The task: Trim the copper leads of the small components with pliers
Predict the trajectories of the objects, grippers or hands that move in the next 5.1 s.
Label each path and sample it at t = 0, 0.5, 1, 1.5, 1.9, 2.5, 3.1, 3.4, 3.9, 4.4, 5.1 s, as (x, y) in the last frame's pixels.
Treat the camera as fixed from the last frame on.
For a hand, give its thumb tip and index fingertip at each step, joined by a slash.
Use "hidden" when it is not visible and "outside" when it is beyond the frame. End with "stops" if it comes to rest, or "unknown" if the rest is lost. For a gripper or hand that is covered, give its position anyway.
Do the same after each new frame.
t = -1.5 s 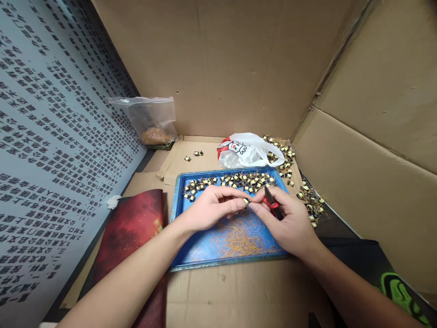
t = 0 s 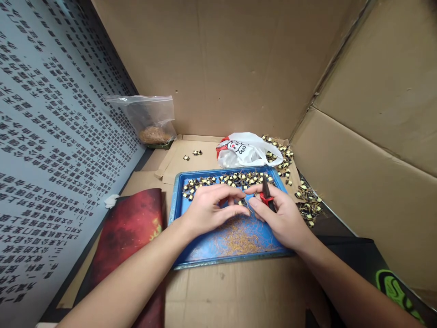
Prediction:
red-handled pliers: (268, 197) (271, 192) (267, 198) (270, 198) (273, 188) (260, 196) (260, 197) (260, 197) (258, 197) (258, 196) (261, 195)
small yellow and black component: (242, 201) (236, 194) (243, 200) (248, 197) (237, 181) (240, 183) (241, 184) (241, 184) (239, 184) (239, 182) (239, 186)
left hand: (253, 216)/(244, 200) (250, 206)/(237, 194) (254, 214)/(240, 197) (251, 203)/(250, 200) (235, 181)/(238, 178) (239, 185)/(236, 182) (240, 187)/(235, 184) stops
right hand: (249, 199)/(245, 196) (256, 193)/(254, 195) (249, 200)/(250, 206) (252, 197)/(253, 205) (261, 190)/(254, 183) (251, 198)/(242, 182) (251, 197)/(241, 184) (250, 197)/(239, 187) (248, 200)/(235, 187) (249, 198)/(236, 185) (252, 193)/(243, 185)

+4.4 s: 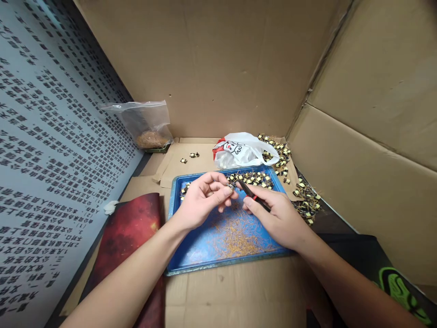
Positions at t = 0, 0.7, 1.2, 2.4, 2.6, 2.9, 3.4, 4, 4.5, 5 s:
small yellow and black component: (233, 185) (233, 189) (235, 192) (190, 159) stops
small yellow and black component: hidden hidden hidden hidden (229, 186) (240, 195) (244, 195) (244, 195) (243, 200) (240, 195)
left hand: (234, 189)/(227, 185) (233, 191)/(228, 187) (239, 198)/(232, 195) (219, 186)/(219, 188) (229, 188)/(227, 191) (241, 196)/(235, 198) (243, 201)/(236, 195) (240, 198)/(234, 203) (241, 202)/(245, 196) (241, 194)/(237, 194)
right hand: (245, 200)/(232, 187) (248, 195)/(240, 186) (246, 198)/(236, 186) (244, 205)/(239, 195) (242, 202)/(238, 191) (240, 201)/(235, 192) (244, 198)/(239, 197) (248, 197)/(240, 200) (245, 198)/(244, 206) (244, 199)/(246, 198)

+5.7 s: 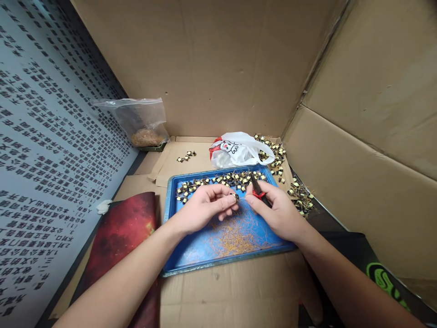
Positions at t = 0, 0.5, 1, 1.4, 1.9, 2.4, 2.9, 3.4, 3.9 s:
red-handled pliers: (259, 193) (256, 199) (259, 194) (255, 195) (254, 196) (259, 202) (256, 200) (254, 199) (250, 200)
small yellow and black component: (236, 197) (235, 197) (234, 196) (237, 199) (238, 200) (236, 201) (238, 205) (239, 208) (237, 209)
left hand: (239, 199)/(235, 204) (237, 197)/(230, 206) (237, 197)/(228, 206) (241, 200)/(232, 207) (241, 201)/(236, 220) (240, 202)/(234, 219) (242, 205)/(235, 220) (243, 209)/(234, 222) (243, 211)/(233, 224)
right hand: (245, 195)/(248, 202) (238, 202)/(239, 201) (243, 202)/(243, 200) (240, 198)/(240, 204) (239, 198)/(238, 201) (240, 203)/(241, 207) (240, 206)/(244, 212) (239, 208)/(246, 213) (236, 209)/(244, 211)

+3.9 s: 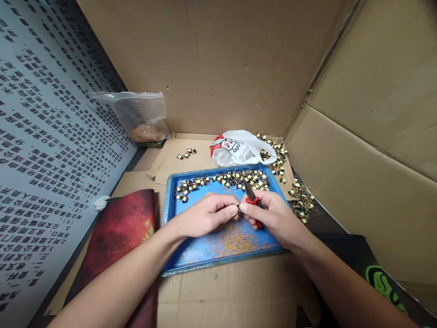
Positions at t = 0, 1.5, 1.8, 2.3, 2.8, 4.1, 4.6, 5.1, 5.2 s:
small yellow and black component: (238, 209) (228, 186) (228, 186) (227, 186) (230, 187) (227, 184) (227, 185) stops
left hand: (244, 211)/(234, 223) (228, 187)/(232, 193) (228, 188)/(233, 193) (229, 189)/(232, 195) (229, 193)/(231, 192) (227, 186)/(227, 196) (228, 187)/(228, 196) (230, 191)/(228, 198) (232, 190)/(228, 202)
right hand: (237, 209)/(245, 211) (246, 201)/(234, 195) (247, 202)/(232, 195) (247, 202)/(233, 196) (244, 200)/(232, 198) (245, 199)/(232, 194) (245, 199)/(232, 196) (244, 199)/(236, 208) (244, 200)/(241, 215)

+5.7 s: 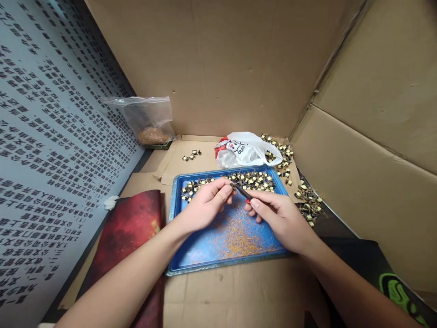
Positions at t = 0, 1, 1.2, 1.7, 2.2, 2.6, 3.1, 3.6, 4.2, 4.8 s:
red-handled pliers: (249, 197) (252, 201) (252, 202) (251, 199) (252, 202) (252, 203) (258, 195) (268, 202) (275, 204) (271, 198)
small yellow and black component: (232, 185) (233, 188) (235, 190) (231, 185) (235, 190) (232, 188) (237, 189) (244, 199) (247, 198) (248, 201)
left hand: (234, 186)/(231, 198) (233, 192)/(235, 193) (235, 192)/(235, 200) (233, 185)/(230, 198) (236, 192)/(232, 205) (238, 189)/(237, 201) (238, 191)/(234, 205) (246, 204)/(256, 197) (244, 206)/(258, 187) (248, 207)/(253, 198)
right hand: (250, 200)/(237, 193) (248, 200)/(238, 201) (249, 200)/(254, 219) (250, 199)/(242, 205) (248, 200)/(251, 218) (249, 201)/(249, 217) (250, 200)/(241, 187) (249, 203)/(246, 199) (253, 202)/(251, 197) (253, 200)/(255, 210)

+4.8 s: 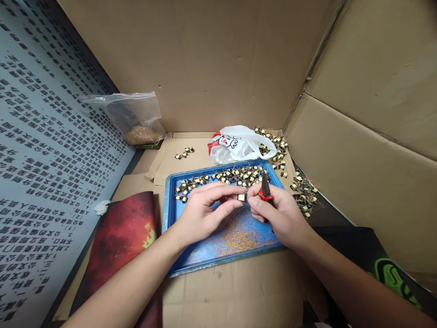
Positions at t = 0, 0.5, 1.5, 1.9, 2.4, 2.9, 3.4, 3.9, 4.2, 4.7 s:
right hand: (247, 197)/(249, 206) (244, 203)/(253, 206) (246, 205)/(254, 208) (245, 206)/(255, 210) (248, 200)/(255, 205) (244, 203)/(255, 205) (248, 200)/(249, 199) (244, 204)/(246, 201) (246, 200)/(243, 193) (243, 199)/(247, 202)

